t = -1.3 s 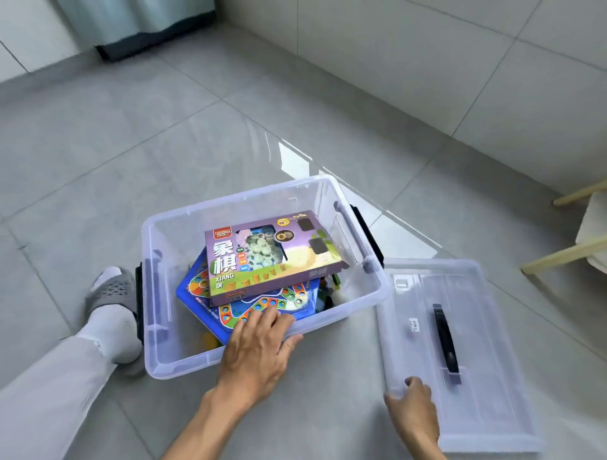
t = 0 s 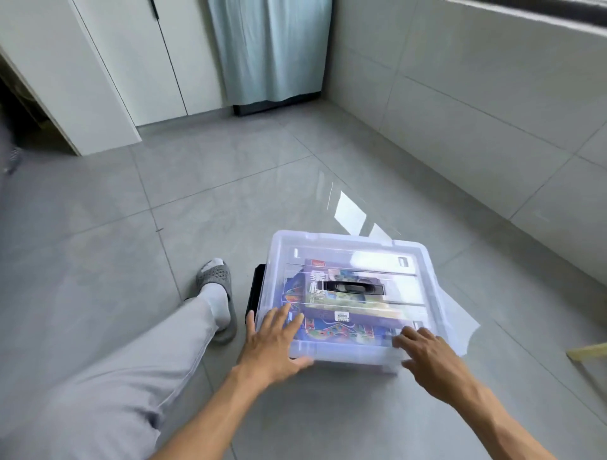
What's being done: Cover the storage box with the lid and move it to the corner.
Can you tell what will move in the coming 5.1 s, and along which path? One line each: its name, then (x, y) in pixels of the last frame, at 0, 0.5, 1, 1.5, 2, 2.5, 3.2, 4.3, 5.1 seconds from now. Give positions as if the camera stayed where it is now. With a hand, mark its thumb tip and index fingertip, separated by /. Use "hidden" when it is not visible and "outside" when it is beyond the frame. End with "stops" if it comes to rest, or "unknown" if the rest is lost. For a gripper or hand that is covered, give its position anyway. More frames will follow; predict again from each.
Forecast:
clear plastic storage box: (343, 308) (343, 308) (349, 306) (351, 307) (345, 306) (347, 309) (340, 309) (347, 303) (346, 94)
clear lid with black handle: (351, 294) (355, 294) (354, 293) (356, 294) (352, 292) (350, 296) (345, 297) (350, 294) (349, 62)
left hand: (308, 352)/(300, 309) (314, 347)/(303, 310) (281, 291)/(266, 306) (287, 293)/(265, 296) (267, 282)/(262, 281) (278, 289)/(273, 285) (275, 291)/(244, 285) (274, 281)/(275, 283) (241, 31)/(232, 44)
right hand: (405, 373)/(396, 351) (355, 327)/(365, 294) (357, 331)/(366, 295) (357, 331)/(366, 294) (393, 313)/(397, 301) (441, 305)/(431, 322) (429, 307)/(439, 315) (420, 298)/(435, 305) (452, 63)/(464, 90)

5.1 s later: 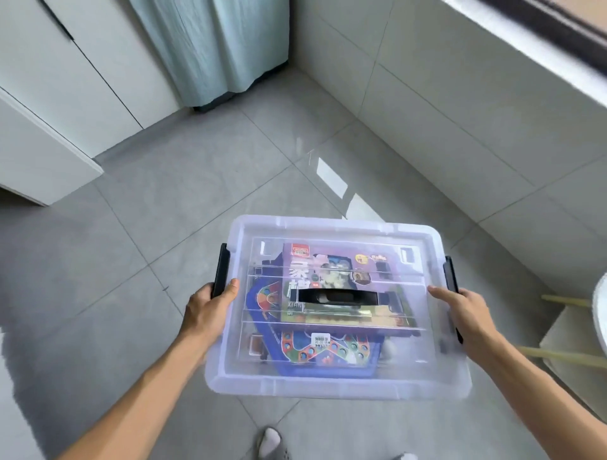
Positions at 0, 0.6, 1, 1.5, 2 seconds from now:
clear plastic storage box: (336, 313) (324, 113) (299, 71) (306, 77) (303, 65)
clear lid with black handle: (338, 304) (327, 110) (301, 69) (308, 74) (304, 59)
left hand: (235, 278)/(232, 300) (253, 93)/(249, 105) (252, 56)/(249, 59) (274, 50)/(275, 47) (295, 72)/(293, 59)
right hand: (424, 287)/(433, 303) (393, 104)/(412, 106) (350, 63)/(366, 79) (336, 81)/(338, 90) (331, 75)/(330, 81)

